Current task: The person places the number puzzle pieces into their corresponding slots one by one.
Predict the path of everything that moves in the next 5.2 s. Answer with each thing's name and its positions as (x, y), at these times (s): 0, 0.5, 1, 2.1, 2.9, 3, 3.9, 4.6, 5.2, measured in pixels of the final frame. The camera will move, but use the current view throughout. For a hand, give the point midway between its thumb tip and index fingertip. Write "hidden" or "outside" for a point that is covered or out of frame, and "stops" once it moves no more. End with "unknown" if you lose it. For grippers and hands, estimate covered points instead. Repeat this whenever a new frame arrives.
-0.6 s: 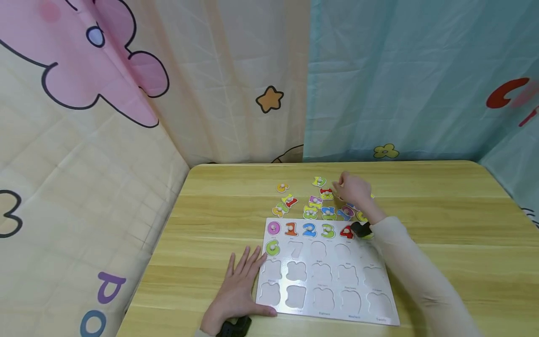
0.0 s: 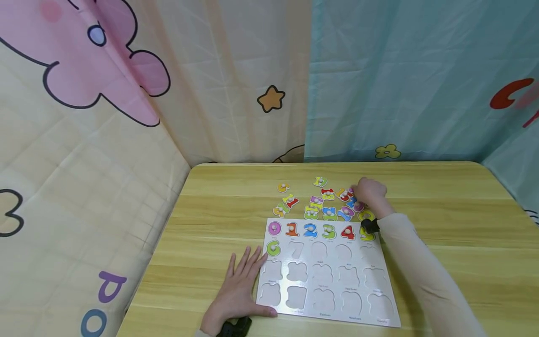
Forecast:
pink number 7 puzzle piece: hidden (353, 190) (314, 218) (295, 249) stops
yellow number 8 puzzle piece: (365, 215) (365, 215) (365, 215) (365, 215) (365, 215) (365, 215) (365, 215) (341, 232) (318, 248)
right hand: (357, 191) (356, 192) (316, 217) (294, 249) (294, 249) (294, 249) (367, 218) (345, 229) (318, 256)

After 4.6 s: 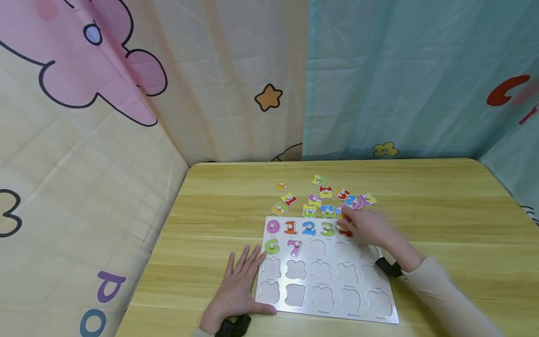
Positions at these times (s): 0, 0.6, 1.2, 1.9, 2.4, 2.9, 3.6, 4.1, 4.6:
yellow number 8 puzzle piece: (339, 230) (316, 246) stops
orange number 9 puzzle piece: (282, 186) (282, 186) (282, 186) (282, 186) (282, 186) (282, 186) (283, 187) (305, 209) (333, 238)
right hand: (343, 227) (317, 254) (314, 253) (314, 253) (314, 253) (287, 201) (282, 188) (301, 197) (335, 240)

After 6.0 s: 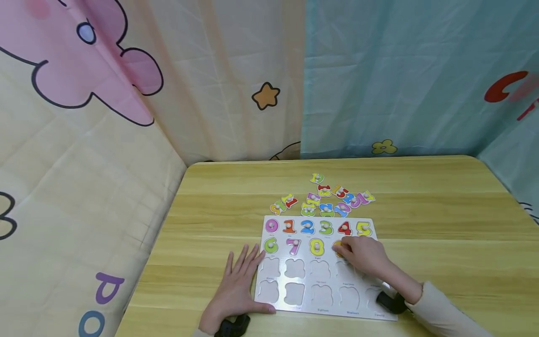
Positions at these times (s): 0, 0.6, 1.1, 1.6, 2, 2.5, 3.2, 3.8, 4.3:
blue and pink number 10 puzzle piece: (342, 210) (342, 210) (342, 210) (341, 209) (342, 208) (365, 237) (364, 249) stops
right hand: (341, 254) (341, 256) (344, 220) (341, 210) (345, 209) (367, 238) (365, 251) stops

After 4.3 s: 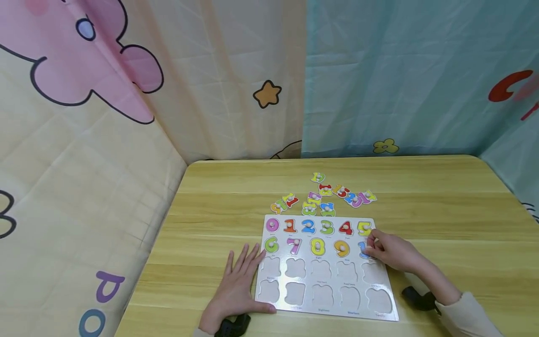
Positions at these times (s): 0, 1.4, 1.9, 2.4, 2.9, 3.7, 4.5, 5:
yellow and red number 11 puzzle piece: (290, 199) (290, 199) (287, 202) (287, 200) (278, 224) (269, 267) stops
right hand: (367, 252) (342, 234) (289, 202) (287, 199) (281, 227) (265, 269) stops

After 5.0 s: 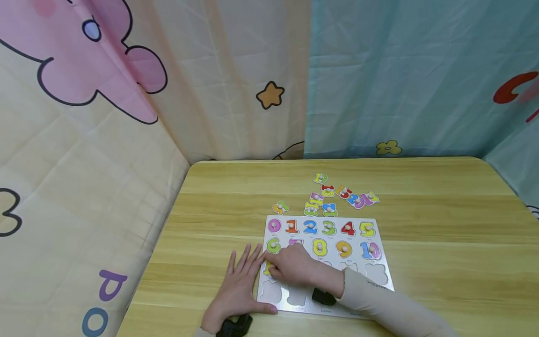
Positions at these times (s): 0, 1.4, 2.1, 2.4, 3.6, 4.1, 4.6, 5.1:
green and blue number 12 puzzle piece: (330, 210) (329, 209) (330, 206) (325, 222) (293, 267) stops
right hand: (269, 268) (327, 211) (329, 210) (323, 222) (294, 270) stops

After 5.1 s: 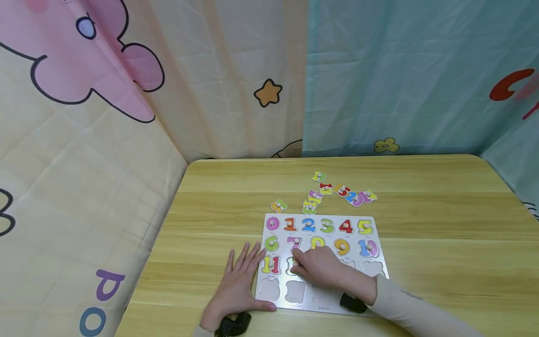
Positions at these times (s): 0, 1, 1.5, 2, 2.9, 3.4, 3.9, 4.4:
yellow and green number 13 puzzle piece: (309, 207) (308, 205) (307, 207) (311, 213) (318, 267) stops
right hand: (294, 271) (309, 213) (308, 209) (314, 218) (321, 269) stops

